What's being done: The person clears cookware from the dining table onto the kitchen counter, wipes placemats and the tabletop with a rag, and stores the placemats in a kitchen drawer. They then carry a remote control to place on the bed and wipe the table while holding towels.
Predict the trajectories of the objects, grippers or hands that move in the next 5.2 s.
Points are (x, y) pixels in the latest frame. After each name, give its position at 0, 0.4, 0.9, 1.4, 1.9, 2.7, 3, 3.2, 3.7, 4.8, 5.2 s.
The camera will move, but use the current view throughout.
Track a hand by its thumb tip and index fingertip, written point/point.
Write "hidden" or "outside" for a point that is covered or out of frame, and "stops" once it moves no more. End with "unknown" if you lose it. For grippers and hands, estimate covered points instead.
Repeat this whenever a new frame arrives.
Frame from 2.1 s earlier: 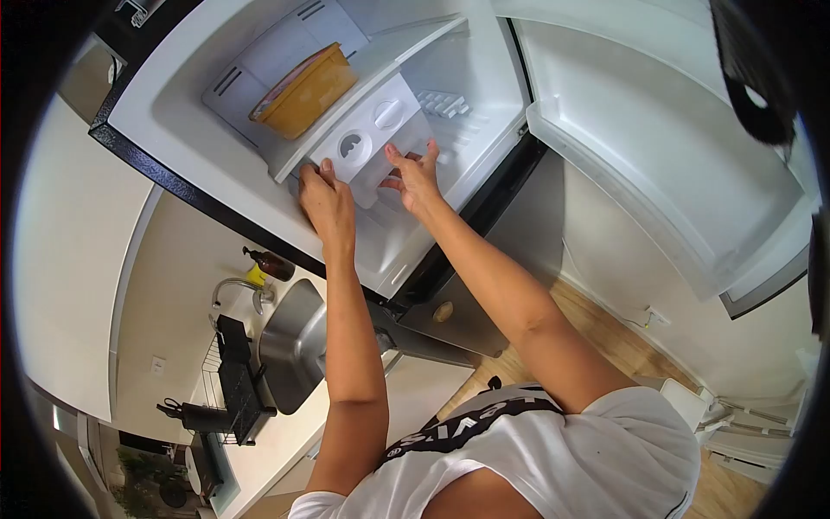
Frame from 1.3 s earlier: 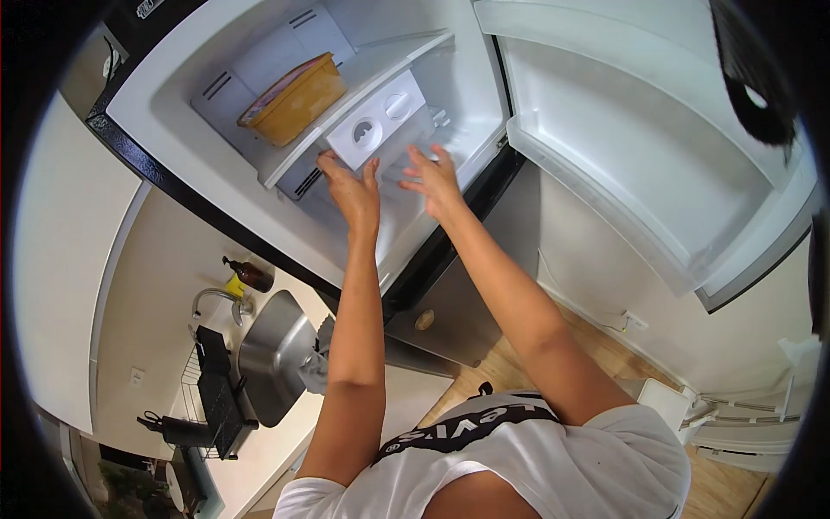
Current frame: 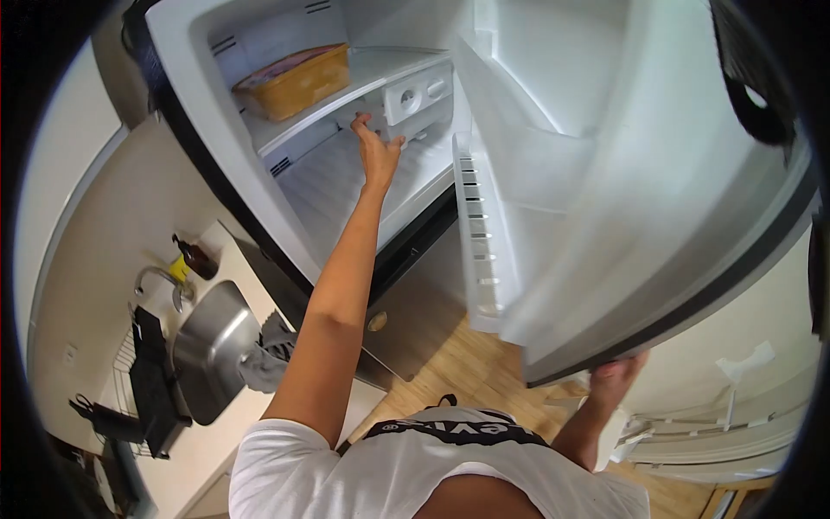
white ice maker with clear bin: (419, 101) (419, 101) (419, 101) (419, 101) (420, 102) (341, 148) (334, 150) (334, 150) hidden hidden hidden
freezer door: (622, 182) (521, 163) (368, 140) (585, 153) (631, 153) (593, 163) (472, 158) (379, 157) (315, 167) (296, 276) (296, 276)
left hand: (402, 131)/(365, 111) (384, 121)/(388, 127) (230, 296)/(238, 268) (373, 173)/(367, 163) (380, 124)/(389, 136) (298, 186)/(308, 183) (290, 198)/(310, 186) (294, 252)/(312, 236) (234, 331)/(249, 301) outside outside
right hand: (600, 371)/(635, 323) (439, 356)/(502, 282) (326, 303)/(384, 234) (577, 372)/(639, 337) (699, 303)/(724, 294) (539, 351)/(625, 322) (394, 344)/(472, 282) (342, 325)/(383, 267) (289, 288)/(314, 239) (458, 389)/(453, 386) (388, 444)/(384, 443)

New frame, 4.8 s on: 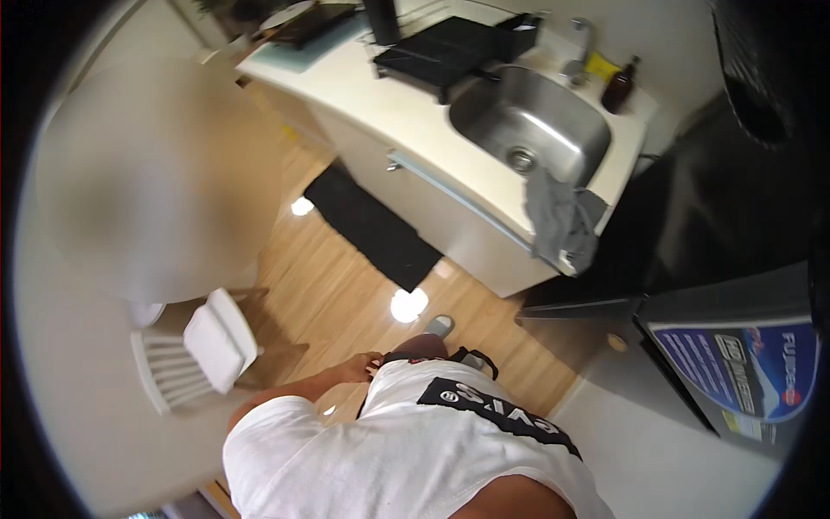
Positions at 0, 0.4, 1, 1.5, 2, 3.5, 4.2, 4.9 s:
grey rag: (562, 218) (562, 218) (562, 218) (565, 218) hidden (167, 96) (150, 174) (134, 157)
left hand: (379, 381)/(386, 363) (331, 404)/(336, 400) (222, 349)/(229, 349) (222, 277)/(223, 280) (207, 196)/(211, 193) (164, 100)/(167, 98) (137, 172)/(138, 174) (144, 175)/(145, 179)
right hand: (536, 407)/(537, 401) (480, 343)/(480, 337) (386, 300)/(388, 295) (518, 163)/(541, 150) (322, 81)/(334, 81) (170, 97)/(170, 97) (156, 166)/(153, 170) (141, 164)/(137, 166)

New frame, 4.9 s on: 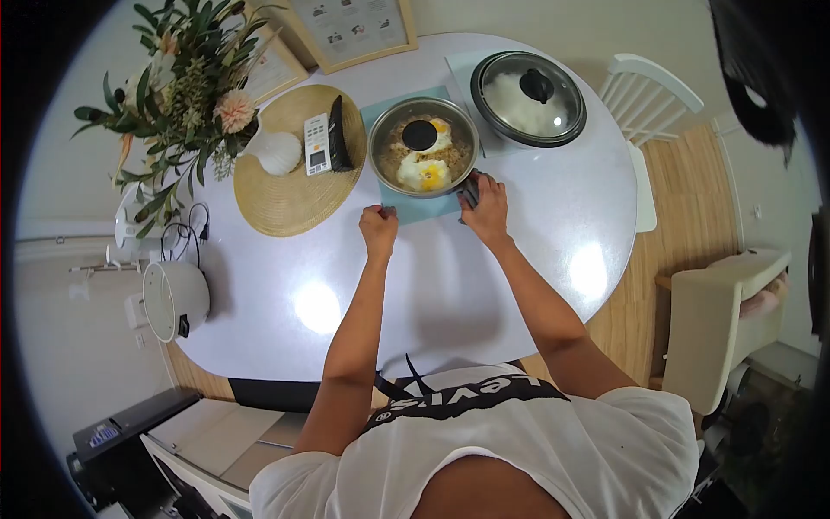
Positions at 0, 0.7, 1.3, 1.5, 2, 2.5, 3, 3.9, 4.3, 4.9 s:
grey rag: (468, 192) (464, 323) (464, 323) (464, 323) (464, 323) (342, 396) (231, 395) (225, 392) (226, 391) (207, 490)
maroon pot with glass lid: (423, 147) (424, 229) (415, 236) (394, 261) (329, 360) (247, 494) outside outside outside outside
teal placemat: (415, 162) (425, 206) stops
left hand: (391, 207)/(381, 206) (374, 246)/(384, 241) (372, 246)/(375, 229) (361, 277)/(360, 255) (328, 373)/(329, 351) (274, 468)/(274, 467) outside outside outside outside/(218, 517)
right hand: (463, 196)/(473, 173) (496, 238)/(499, 215) (470, 210)/(465, 196) (454, 228)/(447, 210) (394, 316)/(400, 277) (358, 390)/(346, 379) (253, 391)/(236, 388) (241, 388)/(226, 388) (239, 387)/(225, 390) (196, 485)/(198, 490)

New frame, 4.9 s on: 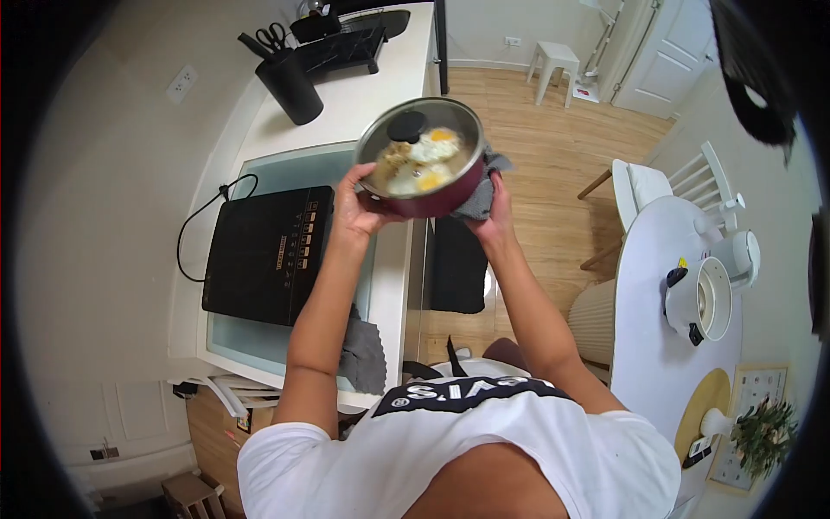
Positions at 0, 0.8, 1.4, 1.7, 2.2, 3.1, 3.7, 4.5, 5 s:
grey rag: (481, 188) (414, 129) (474, 149) (555, 219) (631, 450) outside stops
maroon pot with glass lid: (420, 158) (368, 96) (353, 110) (349, 122) hidden hidden (355, 124) stops
rice pot with black-rimmed lid: outside outside outside outside outside outside (669, 490) (299, 221) (229, 259)
left hand: (370, 160)/(393, 160) (342, 110)/(345, 115) (327, 121)/(327, 135) (327, 125)/(336, 134) (468, 161)/(453, 146) outside (654, 503)/(654, 496) (283, 250)/(287, 238) (230, 267)/(223, 259)
right hand: (496, 164)/(473, 153) (407, 97)/(402, 111) (472, 130)/(470, 132) (566, 204)/(562, 204) (642, 466)/(643, 466) outside outside/(662, 514) (616, 417)/(611, 408) (605, 404)/(599, 396)

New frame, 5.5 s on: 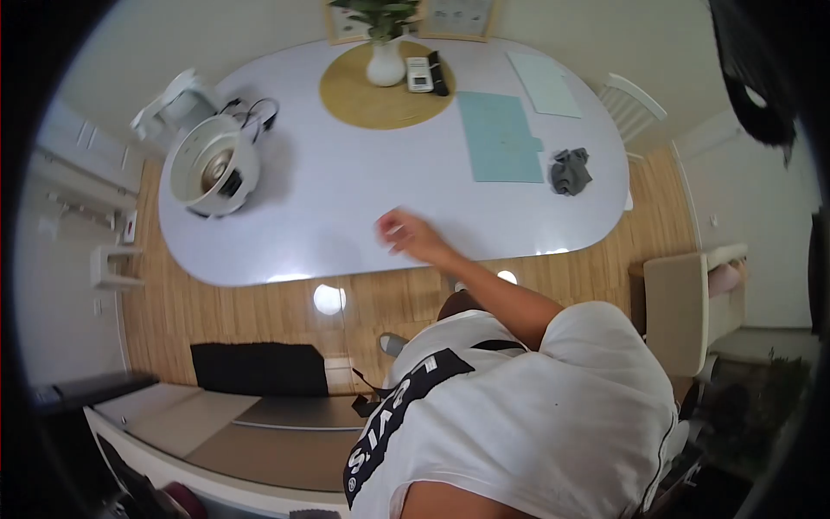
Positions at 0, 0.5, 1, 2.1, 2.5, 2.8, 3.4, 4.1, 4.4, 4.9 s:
grey rag: (569, 171) (570, 170) (512, 109) (492, 212) (461, 220) (448, 190) (451, 218) (476, 194) stops
teal placemat: (499, 136) (499, 136) (498, 139) (481, 245) (476, 251) (475, 228) (473, 189) (469, 207) (472, 199) (472, 199)
black remote control: (438, 74) (438, 74) (438, 74) hidden hidden hidden hidden (450, 70) (566, 85) (697, 287)
left hand: (238, 511)/(235, 514) (446, 176)/(435, 174) (502, 174)/(474, 158) (466, 284)/(465, 276) (448, 314)/(449, 287) (445, 285)/(447, 256) (448, 226)/(442, 214) (452, 236)/(450, 245) (497, 212)/(491, 225) (691, 296)/(689, 293)
right hand: (417, 211)/(413, 200) (548, 145)/(556, 135) (512, 103)/(509, 88) (494, 206)/(496, 185) (497, 278)/(475, 256) (485, 208)/(480, 193) (490, 193)/(478, 186) (445, 67)/(446, 67) (575, 98)/(565, 87) (730, 289)/(726, 282)

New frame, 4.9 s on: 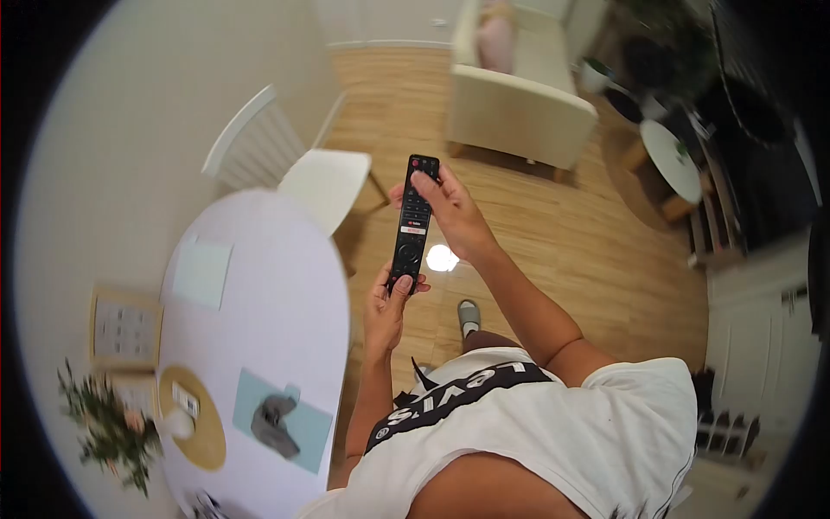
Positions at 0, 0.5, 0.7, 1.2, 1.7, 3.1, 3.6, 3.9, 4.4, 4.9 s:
black remote control: (414, 224) (629, 176) (665, 176) (704, 138) (717, 131) (654, 144) stops
round white coffee table: (670, 161) (670, 161) (670, 161) (670, 161) (670, 161) (665, 161) (658, 150) (654, 141) (645, 134) (644, 135)
round woven rug: (638, 175) (638, 175) (638, 175) (638, 175) (638, 175) (638, 175) (615, 148) (611, 150) hidden hidden
left hand: (411, 272)/(413, 257) (630, 191)/(624, 188) (660, 175)/(653, 172) (699, 124)/(696, 126) (713, 122)/(709, 120) (648, 130)/(647, 130) (610, 138)/(604, 137) (606, 139)/(602, 139) (595, 120)/(594, 122) (599, 118)/(598, 119)
right hand: (422, 175)/(412, 174) (663, 149)/(655, 148) (689, 157)/(686, 157) (721, 129)/(719, 128) (731, 123)/(730, 123) (659, 167)/(659, 179) (654, 153)/(657, 163) (647, 143)/(650, 151) (628, 128)/(631, 140) (626, 127)/(628, 139)

